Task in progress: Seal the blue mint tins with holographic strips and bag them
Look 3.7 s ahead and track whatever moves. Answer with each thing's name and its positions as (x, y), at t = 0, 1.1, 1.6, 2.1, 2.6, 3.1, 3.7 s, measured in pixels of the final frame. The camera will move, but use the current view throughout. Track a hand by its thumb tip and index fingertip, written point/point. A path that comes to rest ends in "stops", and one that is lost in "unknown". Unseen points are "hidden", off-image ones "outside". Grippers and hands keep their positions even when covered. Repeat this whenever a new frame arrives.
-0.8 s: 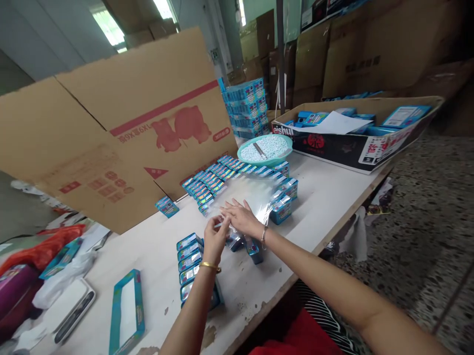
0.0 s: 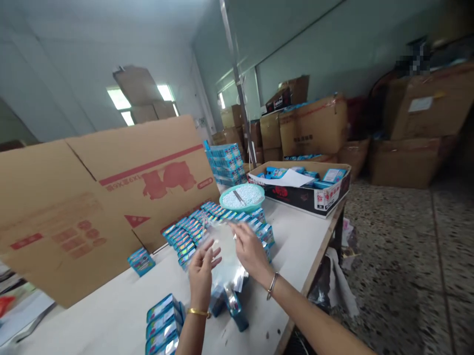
tray of blue mint tins: (164, 330) (164, 330) (164, 330) outside outside outside hidden
clear plastic sleeve: (221, 247) (205, 256) (198, 274) (194, 327) (191, 354) outside outside
left hand: (212, 248)/(212, 256) (215, 274)/(226, 258) (224, 308)/(234, 297) (150, 350)/(171, 346) outside outside outside
right hand: (235, 233)/(225, 224) (214, 260)/(207, 259) (213, 260)/(202, 248) outside outside outside outside

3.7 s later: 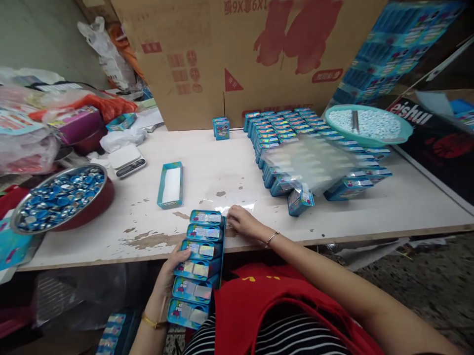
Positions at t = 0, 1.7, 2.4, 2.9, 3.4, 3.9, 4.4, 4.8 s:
tray of blue mint tins: (197, 268) (208, 254) (198, 229) (212, 233) (215, 244) (211, 251) (240, 206) (234, 207)
clear plastic sleeve: (231, 205) (228, 191) (221, 176) (224, 180) (216, 214) (206, 246) (233, 209) (232, 211)
left hand: (194, 250)/(196, 238) (217, 208)/(216, 208) (205, 195)/(203, 203) (204, 209)/(203, 215) (199, 248)/(199, 255) (217, 294)/(218, 301) (195, 208)/(190, 204) (193, 202)/(199, 209)
right hand: (231, 219)/(229, 222) (245, 212)/(249, 217) (233, 203)/(230, 206) (238, 214)/(238, 220) (236, 250)/(237, 256) (246, 262)/(251, 272) (282, 202)/(276, 215) (269, 209)/(275, 220)

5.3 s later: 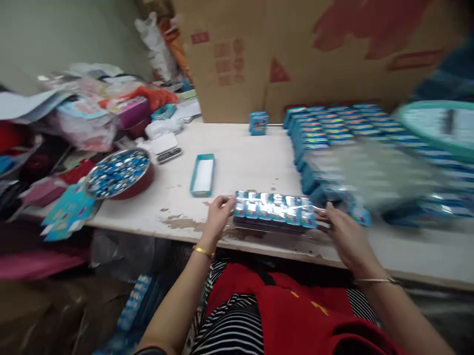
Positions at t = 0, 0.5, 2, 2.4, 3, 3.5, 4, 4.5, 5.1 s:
tray of blue mint tins: (274, 210) (191, 269) hidden hidden hidden hidden hidden hidden hidden
clear plastic sleeve: (274, 211) (193, 268) hidden hidden hidden hidden hidden hidden hidden
teal cardboard display tray: (203, 175) (203, 175) (220, 185) (265, 190) (274, 185) (285, 202) (302, 195) (304, 200) (315, 196)
pair of blue mint tins: (258, 123) (258, 123) (258, 123) (258, 123) (266, 120) (291, 177) (298, 163) stops
single blue mint tin: (357, 214) (357, 214) (357, 214) (357, 214) (357, 214) (357, 214) (336, 191) (285, 190) (285, 176)
left hand: (240, 196)/(238, 202) (136, 286)/(140, 292) (185, 201)/(187, 195) (256, 121)/(253, 100) (273, 125)/(266, 109) (289, 184)/(293, 167) (358, 207)/(345, 187) (301, 194)/(301, 181) (303, 177)/(304, 155)
right hand: (327, 207)/(322, 216) (204, 248)/(216, 251) (228, 205)/(229, 204) (266, 213)/(268, 214) (274, 212)/(273, 216) (282, 225)/(281, 227) (328, 217)/(341, 202) (302, 213)/(314, 202) (321, 202)/(314, 196)

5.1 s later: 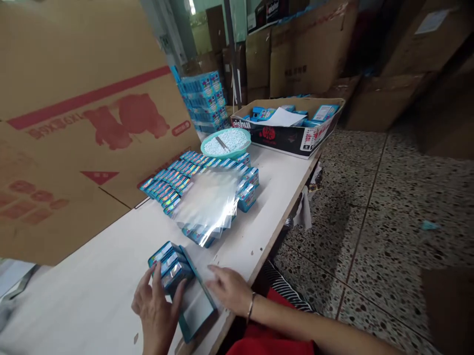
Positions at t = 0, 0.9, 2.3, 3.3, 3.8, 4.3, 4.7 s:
teal cardboard display tray: (189, 296) (194, 287) (183, 303) (186, 292) (186, 289) (176, 291) (176, 291)
three blue mint tins: hidden hidden (186, 315) (191, 302) (191, 304) (187, 308) (175, 311)
stack of clear plastic sleeves: (210, 204) (211, 189) (232, 186) stops
left hand: (177, 277)/(161, 260) (199, 208)/(197, 206) (184, 341)/(156, 294) (184, 339)/(176, 304) (184, 337)/(194, 298) (191, 326)/(176, 291) (211, 297)/(211, 268)
right hand: (209, 274)/(208, 265) (221, 191)/(223, 198) (206, 294)/(198, 278) (210, 295)/(198, 279) (215, 308)/(201, 276) (214, 192)/(215, 184) (219, 193)/(218, 189)

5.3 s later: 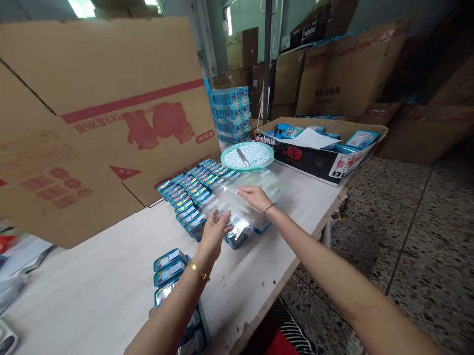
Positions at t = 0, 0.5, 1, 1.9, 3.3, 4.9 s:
teal cardboard display tray: (181, 306) (181, 306) (181, 306) (181, 306) outside outside
pair of blue mint tins: (170, 267) (170, 267) (170, 267) (170, 267) outside outside
single blue mint tin: (169, 290) (169, 290) (169, 290) (169, 290) outside outside
three blue mint tins: (185, 330) (185, 330) (185, 330) (185, 330) outside outside
clear plastic sleeve: (226, 205) (231, 201) (234, 197) (191, 238) (163, 352) hidden
left hand: (231, 210)/(225, 210) (239, 204)/(233, 218) (241, 205)/(238, 214) (206, 269)/(211, 248) outside outside
right hand: (235, 193)/(233, 194) (237, 206)/(237, 213) (238, 206)/(233, 201) (207, 259)/(196, 248) outside unknown

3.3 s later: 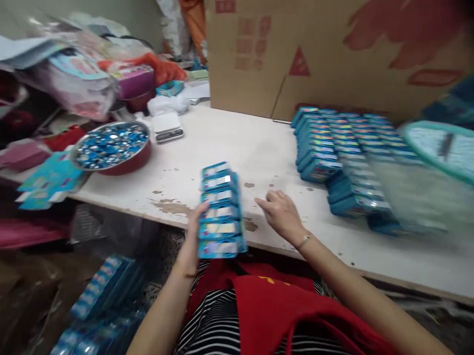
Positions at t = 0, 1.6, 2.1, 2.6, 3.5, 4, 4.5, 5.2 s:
teal cardboard display tray: (224, 214) (246, 233) (234, 230) (257, 223) (249, 223) (255, 223) (264, 215) (245, 230)
pair of blue mint tins: (217, 177) (257, 198) (246, 192) (265, 189) (259, 193) (263, 194) (268, 202) (255, 199)
single blue mint tin: (219, 196) (253, 217) (240, 212) (262, 206) (254, 209) (259, 210) (255, 213) (250, 216)
three blue mint tins: (221, 231) (243, 248) (230, 247) (258, 238) (247, 234) (252, 234) (247, 238) (241, 243)
clear plastic sleeve: (256, 192) hidden (265, 170) (282, 166) (280, 161) (281, 164) (274, 168) (266, 168)
left hand: (215, 203)/(222, 200) (253, 217)/(247, 204) (238, 211)/(237, 202) (267, 206)/(261, 196) (255, 176)/(253, 181) (260, 174)/(253, 181) (253, 192)/(248, 198) (240, 197)/(238, 204)

